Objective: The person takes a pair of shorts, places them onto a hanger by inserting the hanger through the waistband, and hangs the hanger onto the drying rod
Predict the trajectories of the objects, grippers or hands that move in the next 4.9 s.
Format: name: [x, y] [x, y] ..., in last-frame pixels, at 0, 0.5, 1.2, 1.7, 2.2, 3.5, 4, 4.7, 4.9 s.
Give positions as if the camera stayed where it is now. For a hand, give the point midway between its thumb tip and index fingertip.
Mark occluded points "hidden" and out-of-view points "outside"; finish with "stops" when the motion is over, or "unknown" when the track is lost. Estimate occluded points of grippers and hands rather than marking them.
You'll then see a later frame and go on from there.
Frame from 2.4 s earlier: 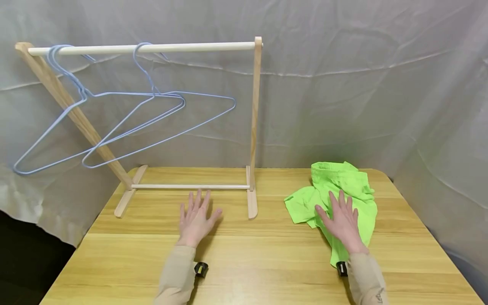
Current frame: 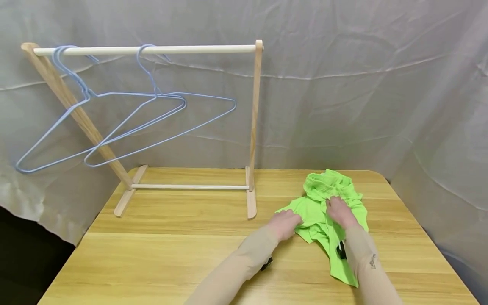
neon green shorts: [325, 217] [318, 225] [301, 235] [286, 240] [277, 241] [268, 231] [271, 232] [270, 242] [271, 243]
left hand: [298, 228] [288, 237] [268, 249] [249, 260] [262, 229] [222, 190] [247, 203] [242, 220] [243, 218]
right hand: [329, 204] [323, 211] [310, 216] [296, 221] [291, 222] [315, 213] [298, 203] [295, 215] [294, 218]

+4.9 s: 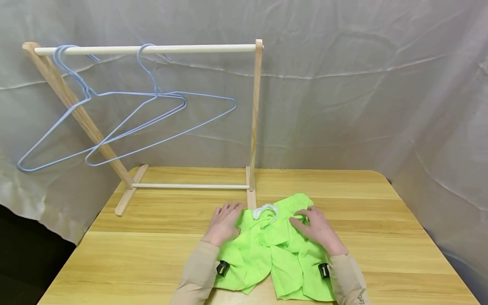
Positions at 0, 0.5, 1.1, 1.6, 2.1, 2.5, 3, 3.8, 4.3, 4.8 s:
neon green shorts: [271, 243] [270, 244] [270, 250] [270, 250] [269, 252] [270, 251] [269, 245] [268, 242] [268, 237] [258, 220]
left hand: [244, 217] [242, 223] [245, 209] [245, 213] [244, 215] [240, 210] [237, 206] [234, 207] [232, 207] [218, 182]
right hand: [294, 218] [304, 223] [299, 220] [297, 216] [296, 224] [300, 225] [303, 217] [311, 200] [310, 200] [303, 201]

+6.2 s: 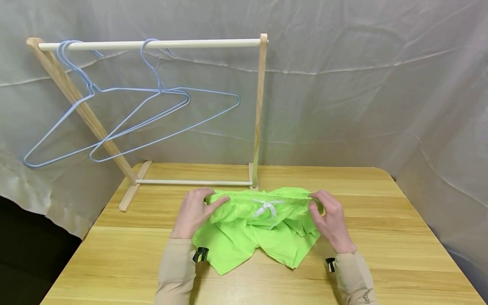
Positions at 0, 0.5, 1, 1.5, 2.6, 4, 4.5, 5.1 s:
left hand: [224, 200] [220, 191] [222, 192] [219, 191] [222, 203] [225, 216] [181, 147] [144, 103]
right hand: [311, 201] [306, 209] [306, 211] [296, 212] [308, 205] [300, 207] stops

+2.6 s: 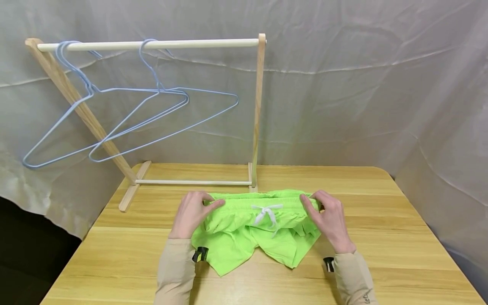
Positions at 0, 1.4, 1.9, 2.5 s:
left hand: [221, 203] [224, 216] [180, 147] [143, 103]

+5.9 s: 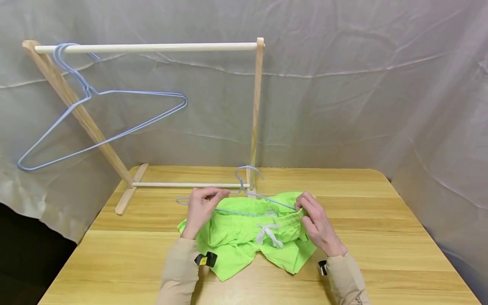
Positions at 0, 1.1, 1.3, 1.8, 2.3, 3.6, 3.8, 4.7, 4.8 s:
neon green shorts: [253, 232] [260, 234] [262, 234] [263, 236] [263, 236] [267, 238] stops
light blue wire hanger: [244, 200] [267, 207] [272, 208] [275, 211] [274, 209] [295, 200] [296, 200] [304, 198] [306, 199]
left hand: [229, 193] [254, 202] [258, 204] [262, 207] [260, 206] [254, 214] [252, 220] [230, 211] [230, 207]
right hand: [303, 216] [300, 216] [297, 215] [293, 211] [289, 201] [303, 199] [304, 199] [312, 199] [313, 199]

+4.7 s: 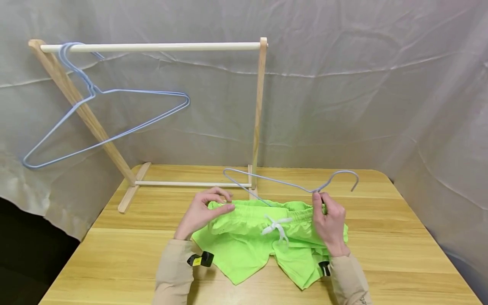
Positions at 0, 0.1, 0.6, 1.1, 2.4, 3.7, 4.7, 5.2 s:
light blue wire hanger: [307, 198] [308, 199] [306, 201] [301, 206] [279, 214] [266, 205] [261, 200] [259, 198]
left hand: [232, 210] [232, 207] [216, 199] [219, 204] [261, 214] [247, 207] [235, 204] [234, 201]
right hand: [314, 198] [316, 199] [314, 203] [308, 206] [284, 212] [297, 206] [301, 202] [300, 202]

